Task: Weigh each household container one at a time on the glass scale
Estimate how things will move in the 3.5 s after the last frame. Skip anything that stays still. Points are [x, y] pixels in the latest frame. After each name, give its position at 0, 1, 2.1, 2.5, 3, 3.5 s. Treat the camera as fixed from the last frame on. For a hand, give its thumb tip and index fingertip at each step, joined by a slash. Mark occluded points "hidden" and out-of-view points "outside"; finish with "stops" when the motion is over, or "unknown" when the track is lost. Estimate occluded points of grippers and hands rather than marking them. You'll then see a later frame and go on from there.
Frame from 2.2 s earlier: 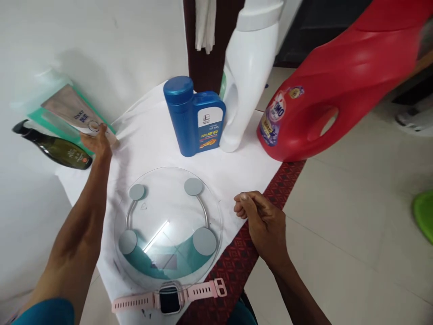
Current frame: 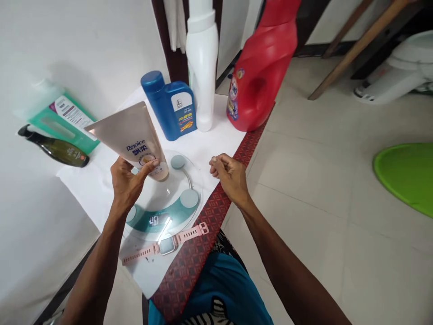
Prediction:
beige Rejoice conditioner tube: [134, 143] [196, 105] stops
dark olive pump bottle: [60, 150] [60, 150] [71, 158] [142, 162] stops
left hand: [158, 158]/[147, 155] [136, 127]/[109, 117] [88, 165]/[79, 162] [154, 175]/[140, 164] [94, 177]/[103, 179] [109, 184]/[109, 185]
right hand: [211, 155]/[211, 168] [210, 159]/[211, 168] [203, 160]/[207, 167] [208, 156]/[210, 168] [209, 156]/[210, 167] [160, 177]/[173, 147]

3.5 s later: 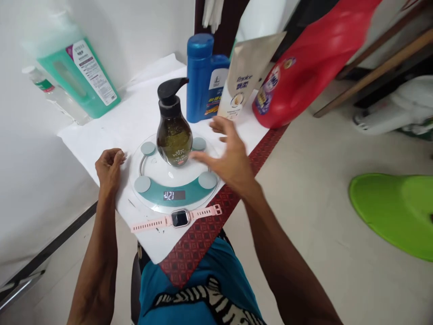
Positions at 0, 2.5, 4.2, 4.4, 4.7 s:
translucent jug of green cleaner: [78, 74] [95, 98] [150, 110] [150, 110] [139, 104]
left hand: [123, 152]/[121, 153] [82, 83]/[78, 102] [108, 163]/[112, 179] [110, 164]/[111, 154] [139, 129]/[130, 153]

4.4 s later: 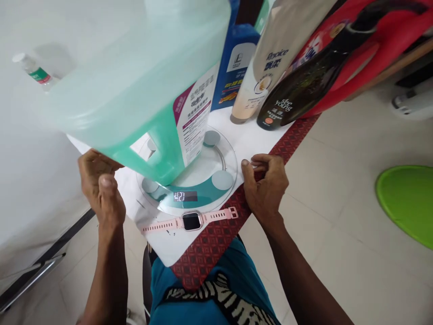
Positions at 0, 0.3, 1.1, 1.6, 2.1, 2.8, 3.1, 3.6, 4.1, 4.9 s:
translucent jug of green cleaner: [156, 99] [142, 96] [169, 32] [173, 22] stops
small clear bottle with white cap: [42, 78] [42, 78] [42, 78] [42, 78] [55, 91] [156, 121] [180, 128] [179, 126] [182, 126] [223, 76]
left hand: [111, 173]/[113, 156] [144, 129]/[134, 158] [160, 7]/[156, 45] [71, 65]/[21, 60] [77, 96]/[52, 94] [188, 138]/[163, 121] [212, 150]/[185, 121] [106, 186]/[109, 180] [216, 161]/[183, 116] [260, 95]/[224, 72]

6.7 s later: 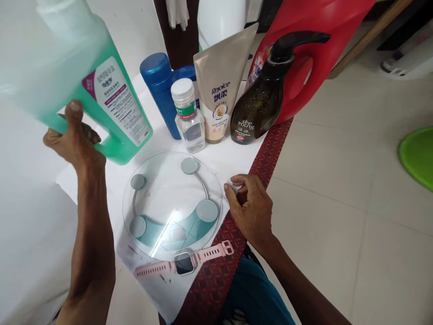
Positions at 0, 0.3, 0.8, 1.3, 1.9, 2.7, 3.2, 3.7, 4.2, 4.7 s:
blue plastic oil bottle: [166, 94] [166, 94] [166, 94] [166, 94] [166, 94] [166, 94] [166, 94] [166, 94] [162, 92] [102, 132]
translucent jug of green cleaner: [85, 90] [82, 128] [108, 159] [105, 156] [105, 156] [17, 168] [22, 143] [22, 147] stops
left hand: [76, 101]/[75, 128] [66, 168]/[61, 196] [91, 211]/[90, 227] [15, 252]/[80, 234] [58, 252]/[106, 214] [13, 174]/[23, 194] [13, 148]/[21, 157] unknown
right hand: [227, 185]/[230, 184] [226, 186]/[229, 185] [226, 187]/[230, 185] [214, 162]/[218, 179] [213, 161]/[217, 178] [209, 165]/[213, 178] [210, 162]/[213, 176] [211, 162]/[214, 177] stops

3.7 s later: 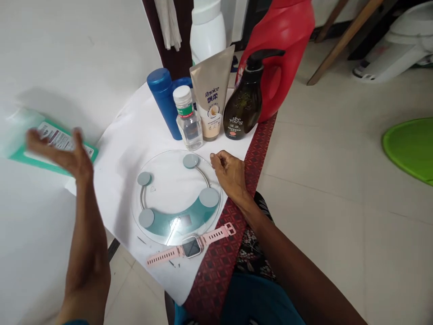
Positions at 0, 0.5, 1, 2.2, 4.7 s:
blue plastic oil bottle: [167, 102] [164, 98] [115, 128] [82, 131] [82, 131]

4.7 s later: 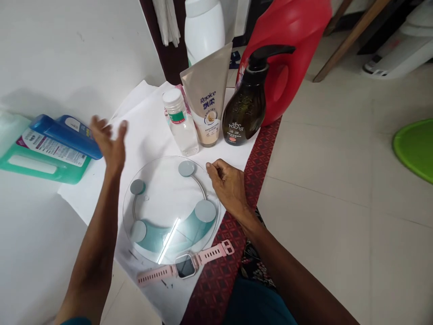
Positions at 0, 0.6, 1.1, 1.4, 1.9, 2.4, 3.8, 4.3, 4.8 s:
small clear bottle with white cap: [181, 125] [137, 127] [135, 193] [143, 191] [143, 191] [143, 191] hidden [64, 160] [64, 160]

